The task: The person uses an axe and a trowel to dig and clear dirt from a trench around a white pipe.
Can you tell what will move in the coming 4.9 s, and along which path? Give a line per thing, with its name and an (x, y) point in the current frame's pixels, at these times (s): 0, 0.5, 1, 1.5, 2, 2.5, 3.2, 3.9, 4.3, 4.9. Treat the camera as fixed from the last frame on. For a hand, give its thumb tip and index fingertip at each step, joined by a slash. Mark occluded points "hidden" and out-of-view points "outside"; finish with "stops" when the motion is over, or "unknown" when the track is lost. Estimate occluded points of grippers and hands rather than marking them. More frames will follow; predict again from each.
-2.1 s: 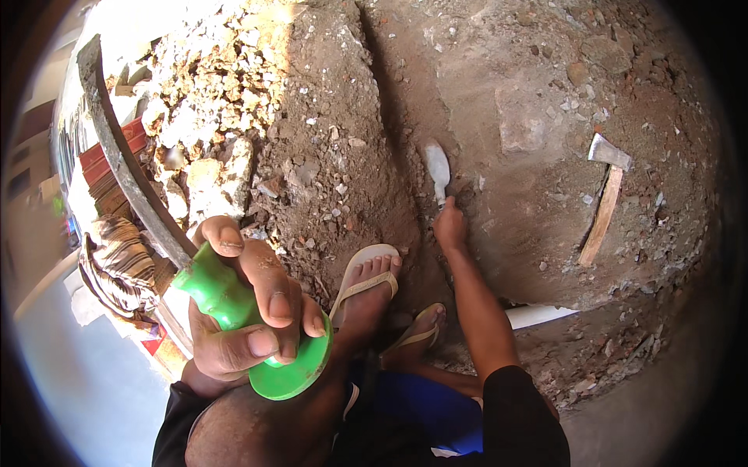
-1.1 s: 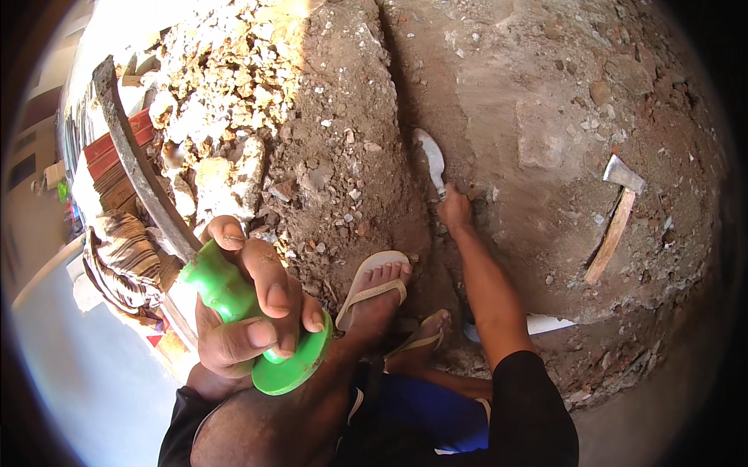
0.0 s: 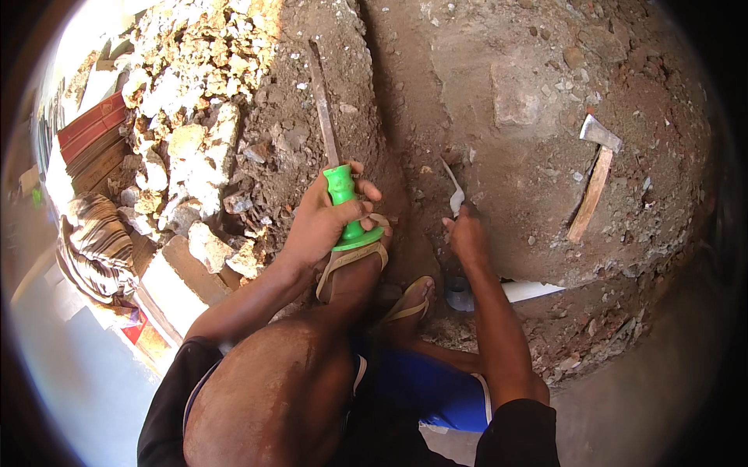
chisel with green handle: (333, 161) (337, 161) (337, 168) (345, 177) (338, 176) (359, 177) (344, 168) (318, 174) (317, 163) (320, 161)
metal trowel with black handle: (457, 195) (444, 202) (456, 194) (457, 191) (455, 188) (462, 193) (445, 171) (422, 135) (414, 143) (444, 80)
left hand: (363, 207)/(361, 168) (368, 210)/(365, 172) (366, 219)/(363, 180) (368, 230)/(368, 190) (363, 225)/(362, 186) (376, 228)/(377, 189) (366, 219)/(366, 178) (341, 233)/(340, 186) (343, 222)/(341, 175) (342, 218)/(340, 174)
right hand: (452, 219)/(463, 214) (447, 228)/(461, 221) (443, 220)/(452, 222) (478, 195)/(457, 193) (488, 202)/(462, 197) (454, 215)/(464, 203) (433, 195)/(445, 196) (414, 158)/(424, 163) (417, 176)/(417, 171) (442, 112)/(452, 107)

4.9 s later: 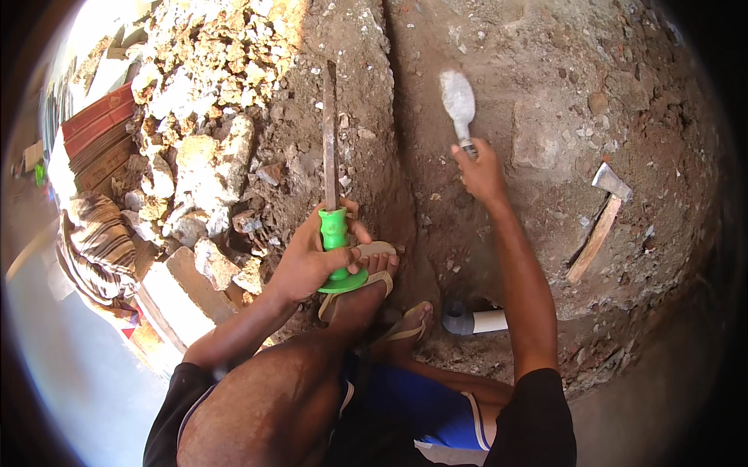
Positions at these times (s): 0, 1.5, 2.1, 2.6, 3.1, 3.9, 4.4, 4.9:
chisel with green handle: (332, 196) (403, 250) (439, 287) (449, 290) (451, 272) (455, 278) (480, 294) (490, 285)
metal trowel with black handle: (460, 114) (647, 208) stops
axe with wooden handle: (603, 222) (603, 222) (626, 262) (587, 355) hidden (598, 176) (577, 379) (494, 330)
left hand: (351, 256)/(351, 210) (401, 269)/(405, 262) (451, 299)/(443, 300) (461, 295)/(454, 297) (462, 270)/(464, 276) (461, 267)/(464, 273) (488, 280)/(487, 283) (500, 274)/(499, 277)
right hand: (454, 144)/(463, 139) (643, 234)/(655, 236) (601, 289)/(604, 275) (583, 342)/(591, 325) unknown

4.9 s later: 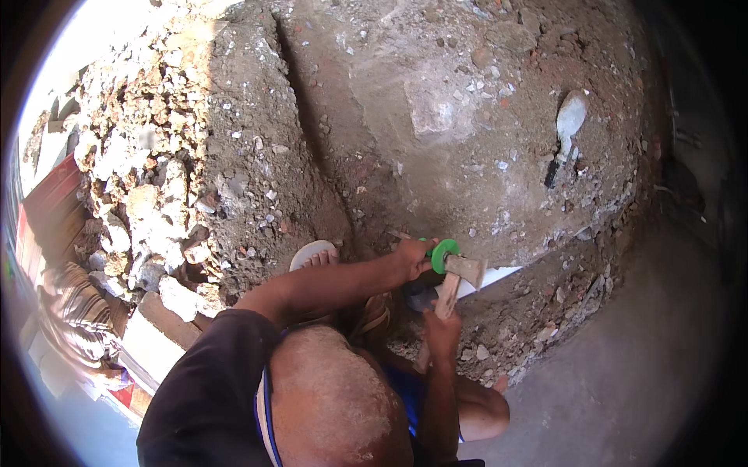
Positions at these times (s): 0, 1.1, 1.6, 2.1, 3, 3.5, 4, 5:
chisel with green handle: (432, 250) (417, 242) (398, 271) (405, 265) (397, 256) (373, 252) (376, 255) (406, 255)
axe with wooden handle: (450, 288) (517, 167) stops
left hand: (437, 237)/(438, 241) (391, 260)/(385, 253) (382, 279)/(378, 264) (411, 264)/(417, 275) (401, 260)/(391, 266) (379, 243)/(377, 258) (373, 241)/(366, 243) (410, 237)/(417, 245)
right hand: (426, 311)/(435, 301) (425, 246)/(444, 244) (404, 297)/(407, 290) (421, 279)/(424, 281) (415, 246)/(416, 261) (390, 254)/(390, 265) (397, 244)/(396, 258) (427, 244)/(433, 266)

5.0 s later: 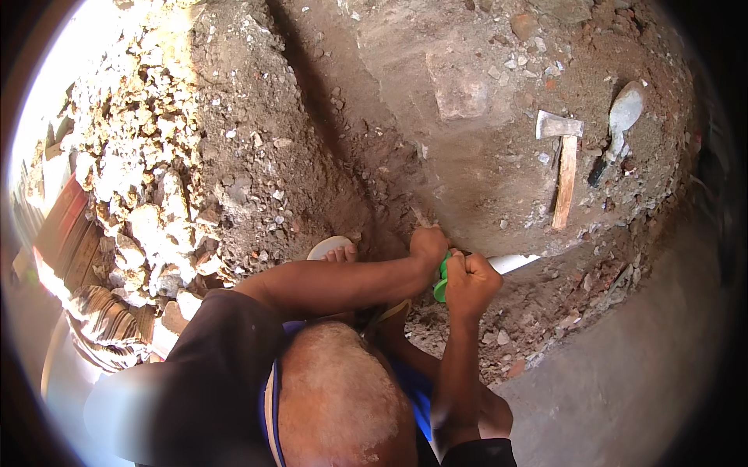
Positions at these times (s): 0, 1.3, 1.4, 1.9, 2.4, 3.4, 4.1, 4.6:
chisel with green handle: (436, 255) (429, 215) (429, 215) (430, 215) (435, 223) (438, 219) (440, 221) (426, 238)
axe with wooden handle: (567, 167) (606, 172) (686, 192) (667, 254) (447, 282) (558, 387) (567, 110) (567, 110)
left hand: (443, 228)/(450, 237) (428, 203)/(441, 210) (426, 203)/(437, 210) (428, 202)/(438, 208) (435, 206)/(443, 213) (438, 208)/(442, 214) (445, 211)/(448, 216) (433, 247)/(431, 249)
right hand: (459, 253)/(463, 278) (594, 172)/(597, 162) (659, 154)/(664, 139) (650, 188)/(665, 181) (437, 284)/(444, 282) (544, 337)/(553, 336) (478, 188)/(485, 186) (442, 245)/(442, 244)

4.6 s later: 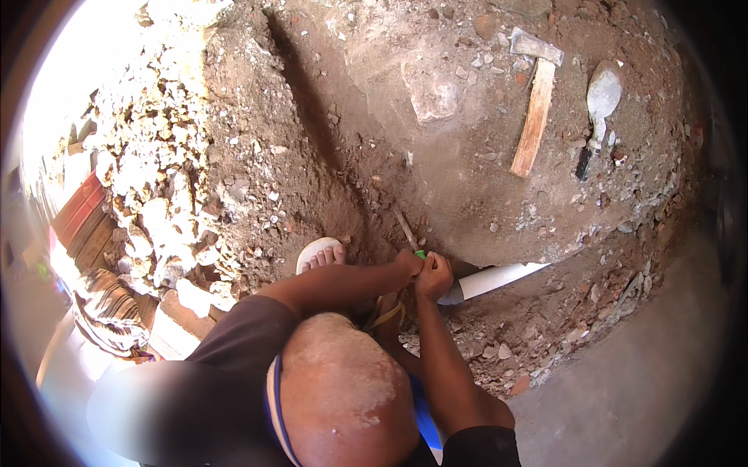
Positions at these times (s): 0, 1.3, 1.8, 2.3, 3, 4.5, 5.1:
chisel with green handle: (417, 249) (407, 236) (398, 235) (401, 237) (383, 225) (387, 215) (433, 266)
left hand: (426, 259)/(425, 261) (380, 195)/(384, 166) (369, 183)/(371, 166) unknown
right hand: (431, 253)/(432, 253) (411, 253)/(422, 244) (398, 251)/(408, 244) (391, 256)/(403, 240) (376, 247)/(393, 228) (397, 239)/(401, 229) (456, 270)/(455, 281)

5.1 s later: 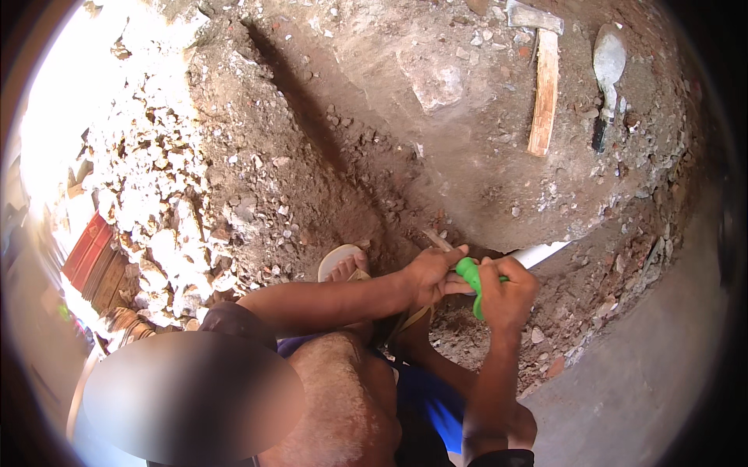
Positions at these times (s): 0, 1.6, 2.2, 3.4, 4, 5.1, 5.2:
chisel with green handle: (459, 259) (423, 253) (420, 242) (436, 226) (428, 223) stops
axe with wooden handle: (546, 76) (546, 76) (673, 71) (457, 277) (493, 260) (512, 186) (544, 119)
left hand: (463, 245)/(469, 260) (415, 235)/(421, 230) (425, 256)/(424, 233) (432, 239)/(434, 229) (423, 233)/(428, 219) stops
right hand: (484, 262)/(484, 273) (509, 145)/(538, 134) (645, 32)/(642, 24) (444, 298)/(456, 286) (476, 287)/(487, 278) (490, 212)/(500, 201) (525, 151)/(543, 136)

